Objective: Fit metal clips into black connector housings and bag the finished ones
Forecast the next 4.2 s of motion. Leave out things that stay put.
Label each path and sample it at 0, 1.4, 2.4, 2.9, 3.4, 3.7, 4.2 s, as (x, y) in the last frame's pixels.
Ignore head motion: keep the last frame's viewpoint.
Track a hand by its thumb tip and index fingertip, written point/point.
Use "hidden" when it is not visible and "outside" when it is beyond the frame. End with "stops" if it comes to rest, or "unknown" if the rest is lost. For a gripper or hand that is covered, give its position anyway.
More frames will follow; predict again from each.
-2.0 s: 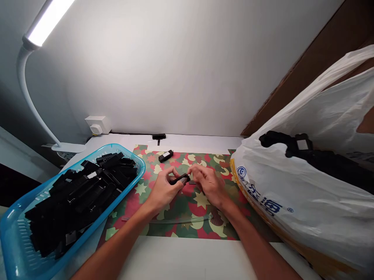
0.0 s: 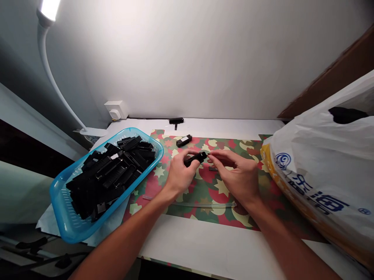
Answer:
black connector housing: (196, 159) (200, 157) (197, 157) (198, 157) (198, 157) (198, 160) (201, 165)
left hand: (199, 160)/(202, 157) (201, 160)/(204, 156) (211, 153)/(205, 162) (210, 154)/(205, 161) (211, 153)/(207, 162) (209, 161)/(201, 171) (207, 172)/(201, 177)
right hand: (210, 156)/(208, 154) (206, 153)/(205, 150) (204, 157)/(197, 151) (204, 157)/(197, 150) (205, 157)/(197, 150) (210, 154)/(200, 149) (208, 157)/(202, 156)

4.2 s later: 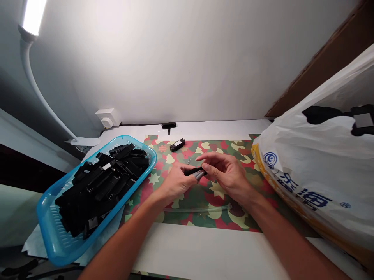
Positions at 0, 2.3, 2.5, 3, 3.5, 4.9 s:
black connector housing: hidden (128, 170) (129, 175) (188, 164) (184, 170) (184, 170)
left hand: (202, 177)/(196, 183) (196, 168)/(190, 177) (184, 153)/(185, 152) (179, 155)/(195, 166) (183, 151)/(192, 171) unknown
right hand: (200, 163)/(196, 162) (131, 177)/(127, 173) (134, 178)/(127, 172) (184, 165)/(190, 158) (188, 165)/(187, 156) (185, 178)/(179, 176)

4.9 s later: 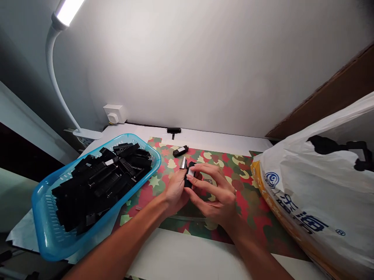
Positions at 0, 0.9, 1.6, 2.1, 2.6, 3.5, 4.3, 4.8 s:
black connector housing: (190, 176) (191, 175) (192, 172) (192, 174) (193, 163) (196, 176) (199, 177) (193, 175)
right hand: (189, 184)/(185, 181) (191, 184)/(193, 162) (187, 185)/(194, 154) (190, 187)/(194, 159) (207, 166)/(192, 164) (205, 165)/(202, 165) (204, 172)/(197, 169) (204, 169)/(201, 169)

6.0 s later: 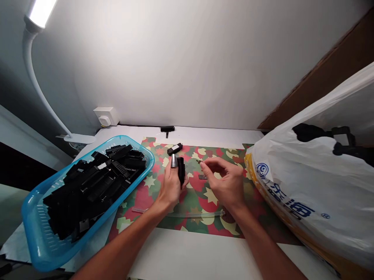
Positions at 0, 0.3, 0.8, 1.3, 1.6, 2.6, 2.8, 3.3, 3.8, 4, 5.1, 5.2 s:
black connector housing: (181, 171) (179, 170) (176, 168) (174, 167) (176, 168) (177, 167) (178, 167) (191, 171) (192, 175) (191, 174) (190, 178) (190, 178)
small metal clip: (199, 162) (184, 178) (181, 180) (180, 180) (180, 180) hidden hidden hidden hidden hidden hidden hidden
right hand: (200, 164)/(200, 169) (185, 176)/(191, 184) (181, 178)/(187, 187) (180, 177)/(185, 187) (180, 177)/(185, 187) (176, 176)/(179, 169) (182, 174)/(183, 166) (194, 173)/(193, 162) (196, 172)/(194, 165) (195, 174)/(193, 165) (196, 172)/(202, 183) (195, 171)/(201, 181)

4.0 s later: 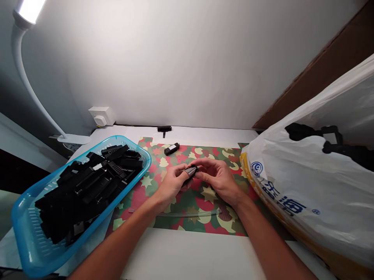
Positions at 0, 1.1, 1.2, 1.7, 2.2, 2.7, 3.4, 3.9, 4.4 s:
black connector housing: (189, 174) (188, 178) (188, 178) (187, 173) (171, 165) (174, 165) (174, 159) (178, 161) (180, 164)
small metal clip: hidden hidden hidden hidden hidden (186, 170) (192, 170) (195, 166) (191, 167)
left hand: (195, 167)/(194, 176) (197, 185)/(185, 181) (196, 184)/(184, 180) (198, 174)/(185, 177) (171, 155)/(178, 163) (174, 156)/(182, 163) (184, 157)/(180, 156) (194, 165)/(185, 163) (193, 162)/(185, 164)
right hand: (192, 174)/(190, 165) (193, 171)/(199, 182) (192, 171)/(198, 181) (197, 165)/(196, 175) (183, 177)/(178, 178) (190, 171)/(185, 172) (193, 165)/(199, 174) (197, 165)/(201, 169) (192, 166)/(190, 161)

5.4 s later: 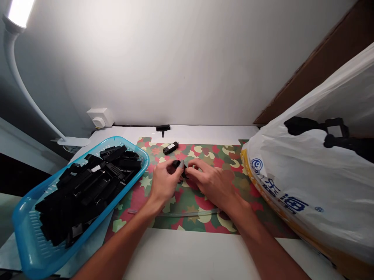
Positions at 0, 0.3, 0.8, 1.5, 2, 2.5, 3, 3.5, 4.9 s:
black connector housing: (179, 167) (180, 167) (180, 164) (179, 165) (179, 166) (181, 162) (184, 168) (183, 170) (181, 175)
left hand: (185, 164)/(184, 173) (187, 166)/(184, 173) (183, 163)/(180, 163) (182, 171)/(180, 167) (181, 168)/(176, 170) (183, 158)/(179, 163) (192, 165)/(193, 168) (194, 166)/(188, 175) (186, 182)/(180, 181)
right hand: (194, 170)/(188, 177) (195, 168)/(188, 176) (196, 160)/(197, 167) (195, 165)/(196, 174) (190, 164)/(194, 174) (191, 162)/(189, 155) (189, 166)/(185, 161) (187, 169)/(182, 164) (190, 168)/(193, 179)

